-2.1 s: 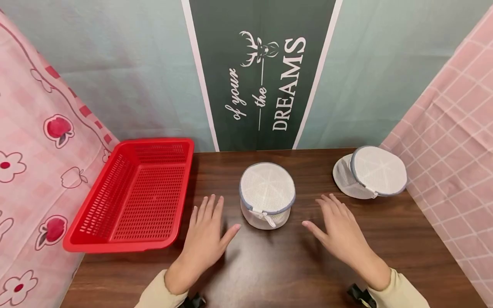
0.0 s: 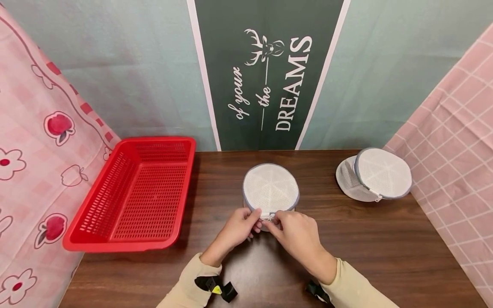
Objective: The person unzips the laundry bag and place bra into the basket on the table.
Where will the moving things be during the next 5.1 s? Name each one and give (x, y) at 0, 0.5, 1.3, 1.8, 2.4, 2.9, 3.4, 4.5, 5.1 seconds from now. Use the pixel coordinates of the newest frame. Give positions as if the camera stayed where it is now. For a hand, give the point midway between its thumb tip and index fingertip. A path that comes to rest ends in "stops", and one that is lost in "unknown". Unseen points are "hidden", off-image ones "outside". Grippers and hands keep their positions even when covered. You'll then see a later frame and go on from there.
right hand: (276, 228) (278, 227) (283, 227) (287, 227) (284, 225) (282, 227) (283, 226) (283, 225) (291, 225)

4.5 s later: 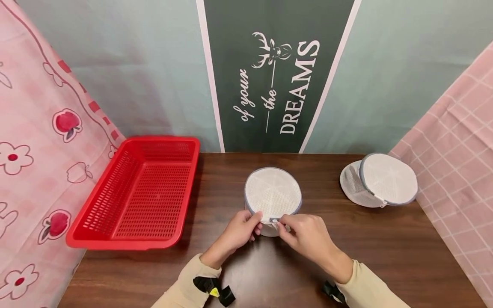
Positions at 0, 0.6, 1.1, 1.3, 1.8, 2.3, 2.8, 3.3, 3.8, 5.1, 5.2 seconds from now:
left hand: (266, 221) (262, 220) (261, 220) (262, 220) (260, 220) (260, 221) (259, 222) (259, 219) (253, 208) (247, 196) (247, 196)
right hand: (287, 229) (294, 228) (304, 226) (310, 224) (316, 219) (318, 212) (319, 208) (319, 208) (318, 216) (297, 231) (296, 232)

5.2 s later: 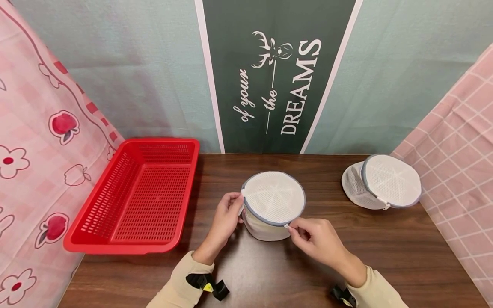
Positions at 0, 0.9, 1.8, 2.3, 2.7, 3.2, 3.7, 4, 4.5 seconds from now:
left hand: (247, 198) (247, 207) (273, 231) (274, 229) (274, 229) (273, 229) stops
right hand: (297, 236) (294, 238) (291, 238) (288, 240) (287, 239) (288, 238) (289, 237) (290, 237) (295, 235)

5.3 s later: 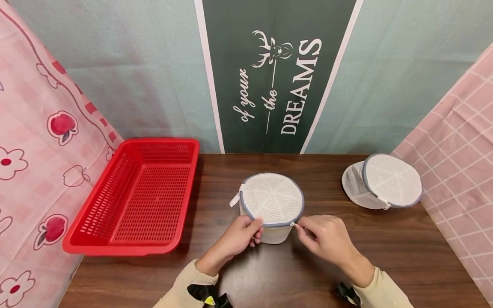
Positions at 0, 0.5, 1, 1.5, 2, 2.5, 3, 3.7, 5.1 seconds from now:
left hand: (268, 229) (265, 230) (264, 230) (262, 232) (262, 235) (263, 235) (262, 229) (258, 221) (262, 224)
right hand: (308, 232) (314, 229) (320, 223) (323, 220) (322, 213) (323, 208) (323, 209) (321, 219) (309, 234)

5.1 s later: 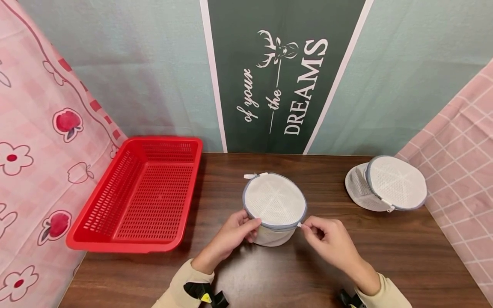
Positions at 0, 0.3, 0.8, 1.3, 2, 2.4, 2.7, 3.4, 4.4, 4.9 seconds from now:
left hand: (264, 225) (263, 224) (264, 227) (272, 234) (271, 232) (269, 234) (269, 234) (269, 234) stops
right hand: (312, 236) (308, 237) (299, 240) (293, 241) (284, 243) (283, 244) (285, 243) (290, 241) (308, 237) (313, 232)

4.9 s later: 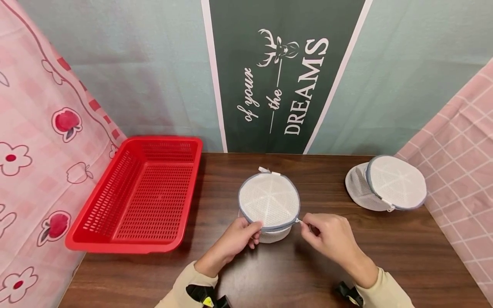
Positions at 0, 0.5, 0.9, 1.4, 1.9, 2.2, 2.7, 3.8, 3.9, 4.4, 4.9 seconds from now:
left hand: (266, 233) (266, 234) (265, 234) (265, 235) (266, 235) (266, 231) (260, 225) (254, 219) (254, 219) (259, 228) (266, 232)
right hand: (314, 232) (320, 226) (321, 219) (321, 215) (320, 215) (320, 214) (318, 222) (312, 234) (311, 235) (308, 237) (301, 239)

